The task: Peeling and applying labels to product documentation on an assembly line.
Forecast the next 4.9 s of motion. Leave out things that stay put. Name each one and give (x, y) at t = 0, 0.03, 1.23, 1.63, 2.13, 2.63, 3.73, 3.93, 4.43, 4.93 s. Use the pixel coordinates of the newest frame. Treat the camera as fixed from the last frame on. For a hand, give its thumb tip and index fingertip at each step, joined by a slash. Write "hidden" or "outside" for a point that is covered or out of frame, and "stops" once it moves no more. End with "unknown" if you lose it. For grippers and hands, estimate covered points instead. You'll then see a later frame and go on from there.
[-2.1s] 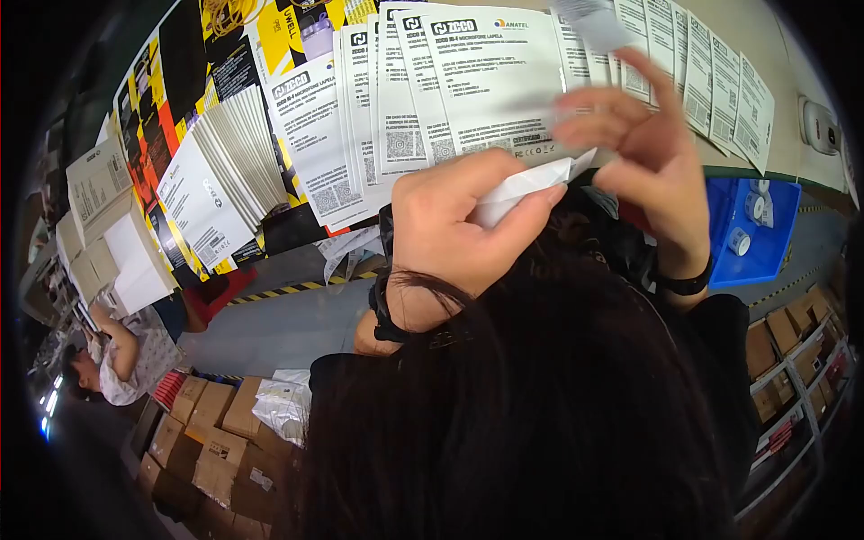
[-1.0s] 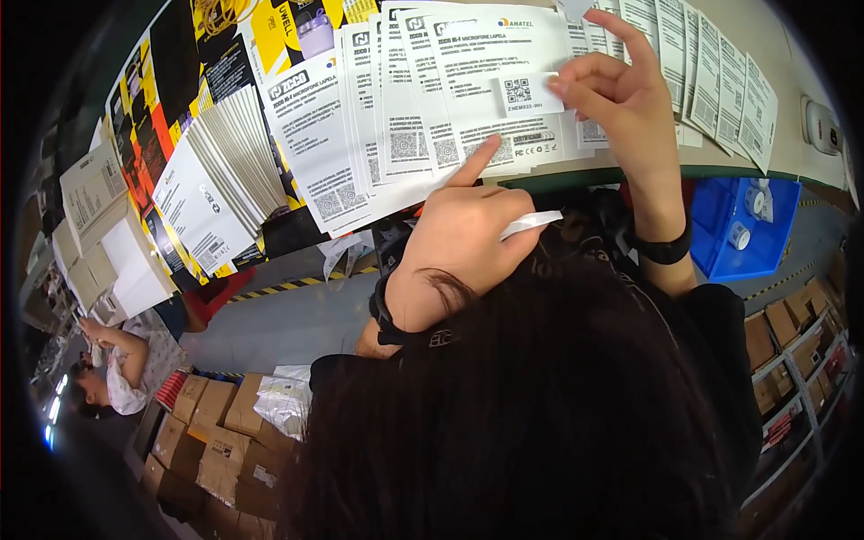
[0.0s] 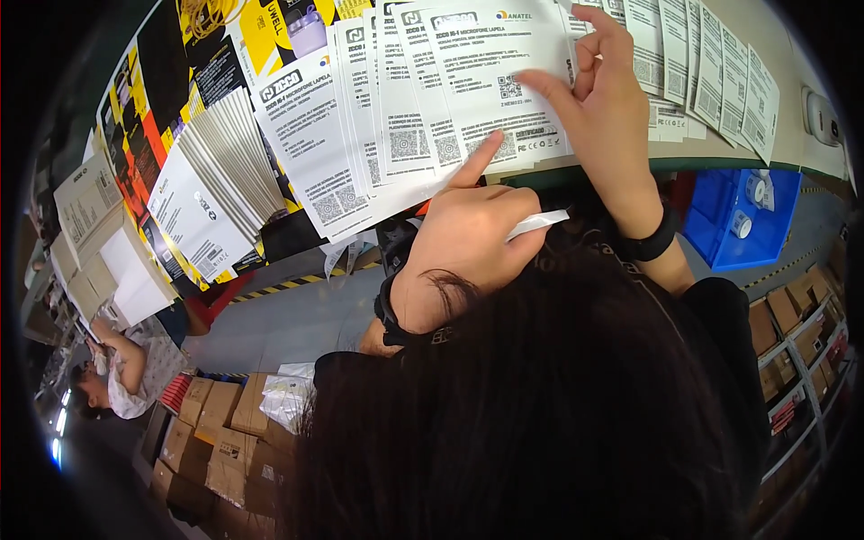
white label backing strip: (539, 221) (540, 225) (492, 253) (491, 241) (489, 235) (491, 278) (488, 278) (511, 266) (552, 270) (553, 286)
QR code sticker: hidden hidden hidden hidden hidden hidden (521, 254) (610, 195) (590, 68) (604, 116)
QR code sticker: hidden hidden hidden hidden hidden hidden hidden hidden (567, 211) (547, 251)
white printed product card: (497, 81) (499, 83) (586, 52) stops
white printed product card: (423, 81) (423, 81) (467, 80) (463, 77) (460, 77) (462, 74) (604, 110) stops
white printed product card: hidden hidden hidden hidden hidden (388, 100) (492, 109) stops
left hand: (538, 223)/(528, 223) (539, 225)/(529, 226) (490, 249)/(479, 252) (487, 238)/(477, 241) (486, 233)/(475, 236) (477, 272)/(469, 275) (531, 274)/(512, 251) (541, 281)/(517, 260) (530, 259)/(515, 247) (557, 256)/(542, 235)
right hand: (549, 67)/(605, 21) (549, 68)/(594, 17) (516, 88)/(523, 85) (505, 82)/(513, 83) (487, 84)/(518, 81) (454, 147)/(449, 98) (561, 233)/(565, 219) (624, 196)/(637, 170) (570, 238)/(591, 121) (585, 246)/(628, 158)

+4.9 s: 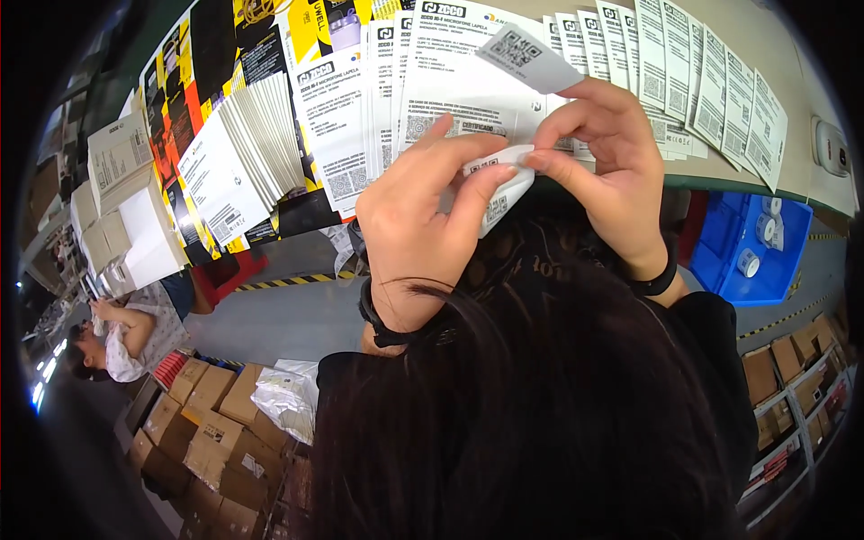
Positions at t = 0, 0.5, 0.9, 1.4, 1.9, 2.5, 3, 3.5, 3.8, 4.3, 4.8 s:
white label backing strip: (502, 193) (468, 197) (505, 236) (474, 209) (471, 208) (450, 216) (451, 231) (443, 229) (448, 224) (446, 212) (446, 209)
QR code sticker: (529, 59) (676, 16) (536, 18) (491, 22) (484, 27) (527, 9) (492, 49) (456, 96) stops
QR code sticker: (495, 162) (594, 66) (506, 97) (479, 94) (477, 92) (480, 94) hidden hidden hidden hidden hidden
white printed product card: (473, 78) (474, 79) (475, 99) (466, 100) (465, 98) (481, 98) (530, 86) (526, 47) stops
white printed product card: hidden hidden (408, 92) (408, 92) (408, 92) (405, 88) (444, 93) (450, 106) (447, 108) (442, 102) (440, 99)
left hand: (506, 170)/(492, 150) (494, 190)/(473, 185) (501, 243)/(482, 240) (478, 210)/(461, 207) (476, 211)/(458, 206) (458, 217)/(444, 217) (449, 231)/(432, 232) (443, 227)/(424, 231) (445, 226)/(428, 228) (444, 215)/(429, 212) (443, 211)/(427, 207)
right hand: (530, 162)/(552, 87) (632, 82)/(677, 32) (537, 91)/(558, 35) (501, 87)/(516, 40) (496, 86)/(508, 41) (507, 104)/(521, 36) (492, 160)/(479, 78) (485, 107)/(486, 99) (478, 94)/(481, 95) (471, 95)/(479, 99) (468, 95)/(476, 97)

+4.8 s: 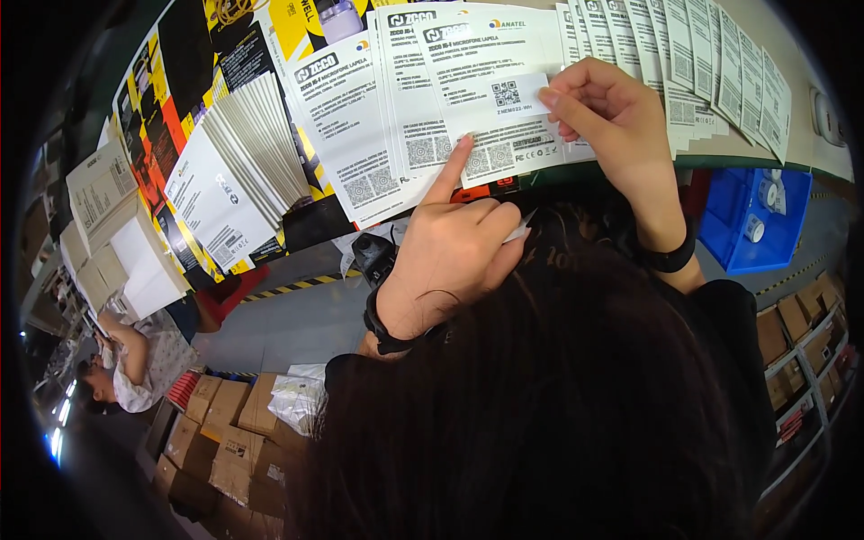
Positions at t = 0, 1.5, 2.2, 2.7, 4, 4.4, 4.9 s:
white label backing strip: (518, 232) (495, 298) (511, 330) (545, 296) (546, 263) (511, 245) (543, 236)
QR code sticker: (518, 94) (546, 141) hidden hidden hidden hidden hidden
QR code sticker: hidden hidden hidden (560, 265) (587, 5) (633, 51) (597, 6)
QR code sticker: hidden hidden hidden hidden (549, 201) (571, 198) (561, 109)
white printed product card: (491, 97) (524, 133) (656, 156) (665, 119) hidden hidden hidden
white printed product card: hidden (410, 123) (503, 118) (516, 106) (516, 106) (516, 106) (507, 113)
left hand: (512, 233)/(498, 232) (501, 290)/(481, 301) (523, 326)/(513, 327) (551, 283)/(531, 269) (543, 209)/(530, 191) (573, 234)/(531, 220) (527, 240)/(510, 251)
right hand: (542, 98)/(547, 98) (573, 220)/(562, 116) (617, 268)/(670, 121) (601, 280)/(603, 258) (593, 190)/(630, 49) (615, 181)/(652, 65) (603, 108)/(620, 36)

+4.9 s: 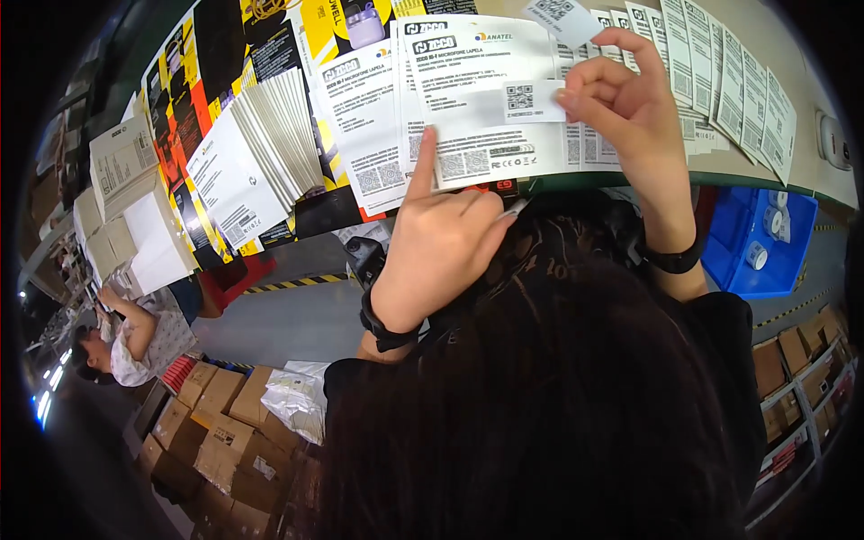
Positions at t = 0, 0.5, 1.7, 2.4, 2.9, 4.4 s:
white label backing strip: (517, 208) (494, 201) hidden (493, 238) (476, 224) (467, 241)
QR code sticker: (563, 18) (505, 32) (352, 111) (492, 82) (473, 99) hidden
QR code sticker: (533, 101) (484, 104) hidden hidden hidden hidden
white printed product card: (486, 103) (460, 104) (453, 107) (533, 59) (533, 59) hidden
white printed product card: hidden hidden (419, 45) (459, 105) (445, 103) (438, 116)
white printed product card: hidden hidden hidden (400, 108) (400, 108) (385, 118)
left hand: (503, 211)/(487, 217) (482, 209)/(470, 211) (482, 217)/(464, 222) (470, 243)/(459, 250) (457, 234)/(447, 234) (452, 245)/(441, 247)
right hand: (567, 100)/(584, 42) (505, 98)/(525, 47) (434, 176)/(413, 105) (531, 99)/(533, 92) (496, 91)/(504, 92) (433, 161)/(435, 113)

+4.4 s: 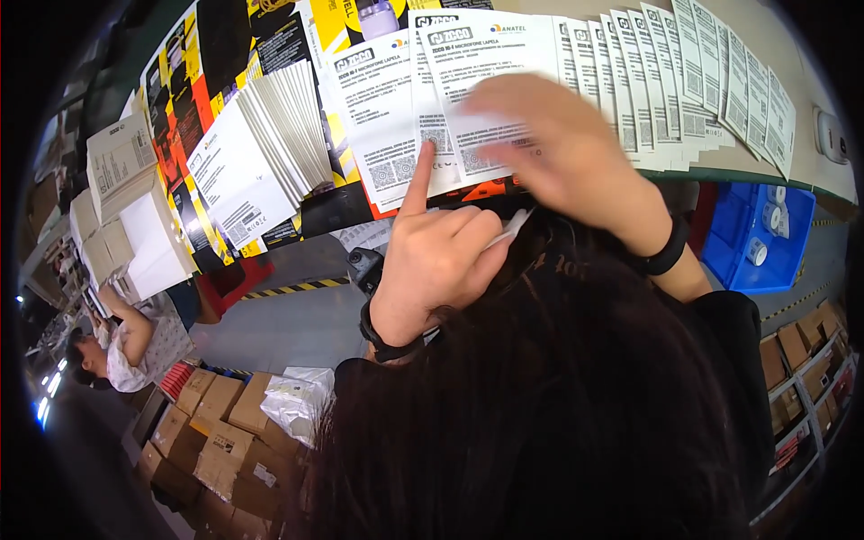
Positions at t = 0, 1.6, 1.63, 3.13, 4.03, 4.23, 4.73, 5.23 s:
white label backing strip: (510, 228) (572, 172) (574, 170) (555, 209) (530, 202) (525, 201) (526, 199) (479, 220)
QR code sticker: hidden (618, 132) (636, 101) hidden hidden hidden hidden (488, 33)
QR code sticker: hidden hidden hidden (534, 88) (492, 96) stops
white printed product card: (493, 92) (629, 45) (629, 45) hidden hidden hidden hidden hidden
white printed product card: (427, 94) (550, 69) (550, 69) (500, 92) (477, 96) stops
left hand: (494, 233)/(484, 234) (585, 177)/(562, 154) (584, 176)/(559, 155) (542, 220)/(523, 219) unknown
right hand: (485, 139)/(491, 88) (631, 112)/(635, 90) (637, 107)/(645, 79) (560, 87)/(582, 17) (512, 92)/(535, 25) (511, 93)/(532, 27) (503, 92)/(522, 26) (506, 105)/(508, 32)

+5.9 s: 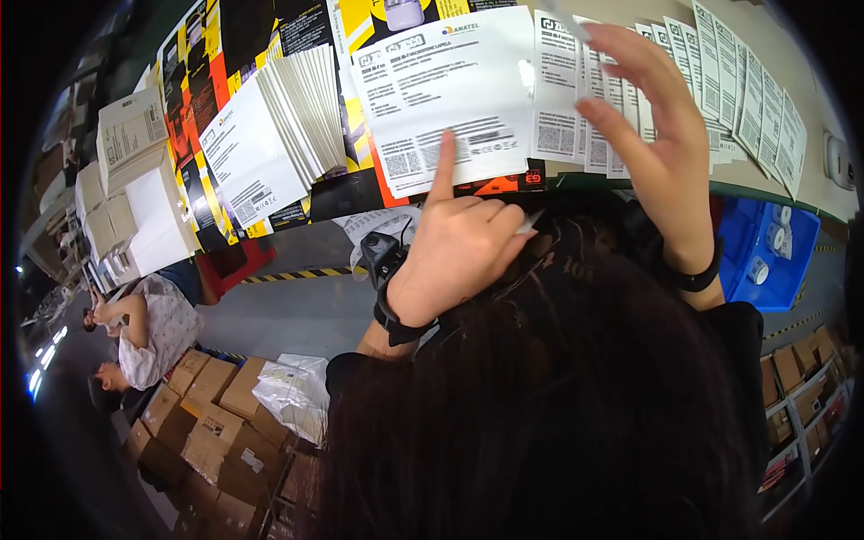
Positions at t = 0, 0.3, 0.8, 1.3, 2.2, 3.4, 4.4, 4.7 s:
white label backing strip: (529, 223) (546, 223) (511, 220) (503, 213) (487, 239) (548, 186) (506, 180) (544, 202)
QR code sticker: (567, 23) (527, 84) (469, 98) (460, 100) hidden hidden hidden hidden
QR code sticker: hidden hidden hidden hidden hidden (625, 38) (692, 16) (666, 15)
white printed product card: (456, 97) (468, 94) (451, 106) (448, 106) (519, 83) (590, 100) stops
white printed product card: (378, 115) (378, 115) (378, 115) (378, 115) (410, 116) (489, 96) (476, 95) (507, 102)
left hand: (519, 227)/(500, 229) (531, 228)/(516, 233) (497, 229)/(479, 231) (489, 223)/(471, 224) (492, 240)/(469, 242) (580, 182)/(561, 181) (530, 177)/(504, 191) (551, 200)/(530, 210)
right hand: (579, 105)/(583, 38) (552, 85)/(551, 74) (486, 89)/(491, 86) (470, 94)/(486, 88) (465, 178)/(440, 100) (627, 139)/(640, 62) (654, 87)/(685, 34) (643, 82)/(667, 35)

